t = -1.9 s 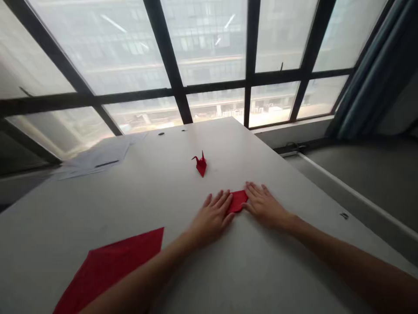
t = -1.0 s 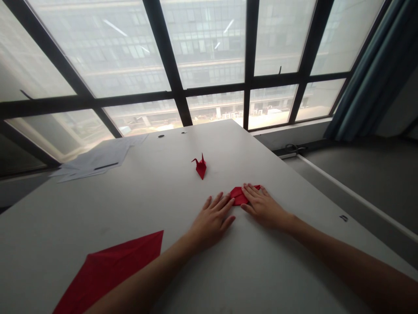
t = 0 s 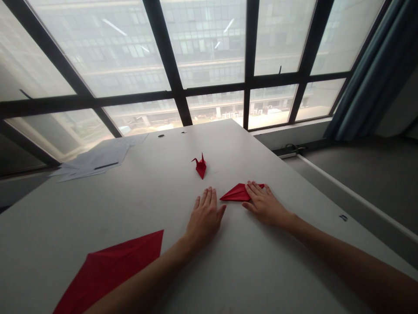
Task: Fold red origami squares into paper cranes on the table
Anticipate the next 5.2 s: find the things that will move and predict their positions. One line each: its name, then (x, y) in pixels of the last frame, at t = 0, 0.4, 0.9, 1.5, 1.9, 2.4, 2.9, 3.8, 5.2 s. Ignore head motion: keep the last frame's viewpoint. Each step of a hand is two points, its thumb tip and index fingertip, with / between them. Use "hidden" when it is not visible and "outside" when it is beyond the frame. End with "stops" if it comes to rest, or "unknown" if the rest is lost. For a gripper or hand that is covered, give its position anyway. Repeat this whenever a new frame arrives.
partly folded red origami paper: (242, 193) (238, 197) (239, 197) (239, 195) (239, 194) (241, 193) (239, 196) (240, 197) (236, 213)
left hand: (225, 206)/(218, 190) (235, 219)/(236, 197) (226, 206)/(229, 199) (224, 201)/(227, 200) (222, 200)/(224, 200) (215, 194)/(217, 195) (237, 220)/(238, 197) (235, 217)/(238, 199) (232, 210)/(236, 200)
right hand: (242, 203)/(244, 185) (237, 216)/(232, 193) (241, 207)/(234, 193) (242, 201)/(235, 194) (243, 200)/(235, 194) (248, 200)/(238, 193) (240, 210)/(235, 192) (242, 208)/(233, 194) (241, 212)/(239, 216)

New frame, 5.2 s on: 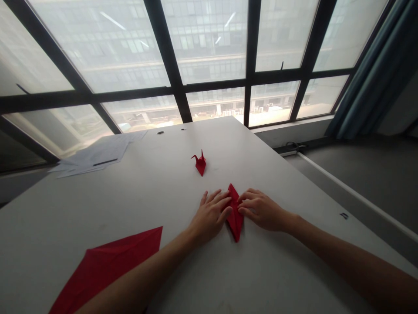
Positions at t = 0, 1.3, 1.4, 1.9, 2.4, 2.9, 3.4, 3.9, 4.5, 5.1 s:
partly folded red origami paper: (234, 211) (232, 200) (232, 200) (231, 198) (227, 197) (229, 199) (230, 199) (230, 197) (235, 202) (237, 202)
left hand: (231, 208)/(235, 199) (226, 203)/(226, 207) (225, 203)/(226, 207) (231, 209)/(239, 197) (239, 223)/(241, 199) (236, 223)/(237, 199) (232, 217)/(233, 196) (233, 213)/(236, 201) (232, 214)/(240, 204) (233, 215)/(243, 205)
right hand: (240, 210)/(238, 215) (242, 198)/(243, 200) (242, 199)/(244, 201) (244, 197)/(244, 199) (236, 215)/(233, 195) (242, 214)/(256, 192) (235, 221)/(238, 196) (236, 215)/(237, 198) (250, 198)/(240, 196) (248, 198)/(243, 198)

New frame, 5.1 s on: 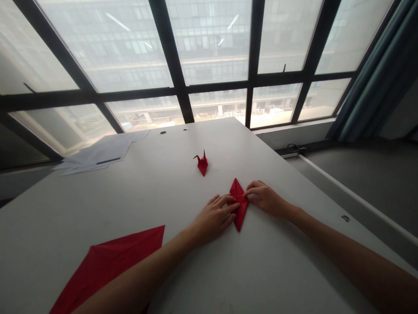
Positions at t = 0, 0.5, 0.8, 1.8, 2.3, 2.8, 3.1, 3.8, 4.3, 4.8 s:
partly folded red origami paper: (238, 202) (239, 204) (239, 204) (237, 198) (241, 193) (250, 188) (244, 194) (249, 198) (252, 206) (249, 184)
left hand: (234, 215)/(244, 206) (236, 216)/(242, 207) (236, 219)/(245, 213) (235, 214)/(242, 204) (239, 225)/(238, 200) (235, 213)/(234, 192) (237, 219)/(239, 199) (237, 218)/(240, 200) unknown
right hand: (249, 198)/(244, 199) (244, 199)/(241, 194) (244, 199)/(241, 194) (239, 207)/(231, 191) (240, 209)/(236, 189) (243, 204)/(244, 184) (240, 209)/(239, 189) (254, 189)/(253, 192) (256, 195)/(261, 201) (256, 185)/(254, 185)

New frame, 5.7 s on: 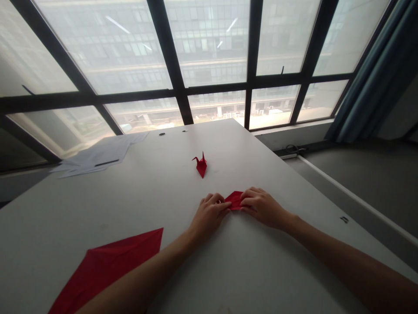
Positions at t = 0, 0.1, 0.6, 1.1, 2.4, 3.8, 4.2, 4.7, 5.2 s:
partly folded red origami paper: (236, 201) (235, 200) (237, 198) (237, 200) (243, 208) (233, 206) stops
left hand: (230, 210)/(235, 204) (229, 208)/(235, 205) (238, 221)/(242, 200) (234, 219)/(220, 198) (238, 223)/(244, 207) (232, 216)/(232, 197) (230, 212)/(220, 195) (233, 215)/(227, 197) (231, 213)/(228, 193)
right hand: (241, 208)/(240, 210) (242, 204)/(241, 209) (242, 200)/(238, 201) (242, 201)/(240, 202) (247, 201)/(242, 198) (239, 215)/(231, 202) (237, 216)/(231, 203) (236, 220)/(230, 203) (236, 221)/(230, 203)

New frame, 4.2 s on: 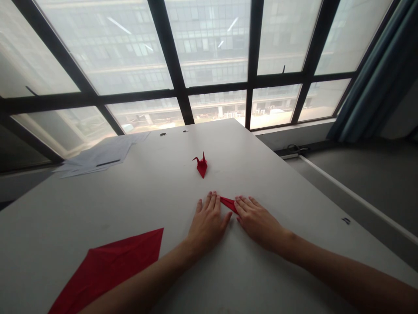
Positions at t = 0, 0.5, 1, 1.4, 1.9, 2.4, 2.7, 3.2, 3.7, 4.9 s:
partly folded red origami paper: (233, 206) (233, 206) (233, 207) (233, 205) (238, 206) (243, 206) (243, 214) (239, 213) (233, 216) (230, 180)
left hand: (230, 213)/(221, 196) (233, 216)/(228, 197) (232, 213)/(228, 193) (233, 216)/(229, 196) (235, 219)/(236, 198) (235, 220)/(240, 201) (237, 223)/(244, 206) (230, 205)/(233, 191) (218, 189)/(222, 188) (229, 179)/(229, 180)
right hand: (238, 217)/(231, 203) (236, 220)/(230, 203) (236, 221)/(230, 203) (240, 226)/(231, 201) (241, 226)/(234, 201) (253, 194)/(248, 195) (249, 204)/(248, 202) (246, 201)/(239, 199) (238, 203)/(229, 207) (234, 178)/(231, 181)

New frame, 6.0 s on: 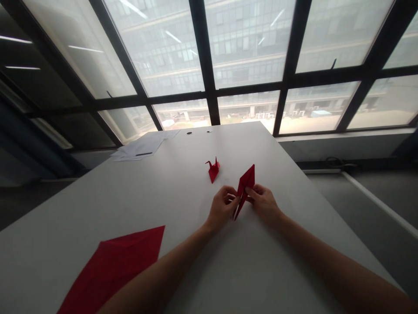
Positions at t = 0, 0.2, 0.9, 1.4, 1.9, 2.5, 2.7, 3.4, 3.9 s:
partly folded red origami paper: (244, 190) (243, 191) (247, 188) (245, 193) (242, 197) (244, 198) (244, 198) (240, 197) (239, 199)
left hand: (241, 197)/(236, 195) (241, 197)/(235, 196) (240, 199)/(240, 200) (241, 200)/(241, 195) (242, 202)/(244, 200) (244, 203)/(247, 196) (245, 203)/(248, 198) (237, 195)/(235, 188) (239, 195)/(236, 192)
right hand: (247, 187)/(246, 190) (244, 191)/(243, 190) (247, 187)/(247, 185) (247, 189)/(242, 188) (245, 191)/(240, 190) (246, 189)/(242, 188) (246, 189)/(242, 189) (242, 197)/(235, 193) (241, 200)/(235, 195)

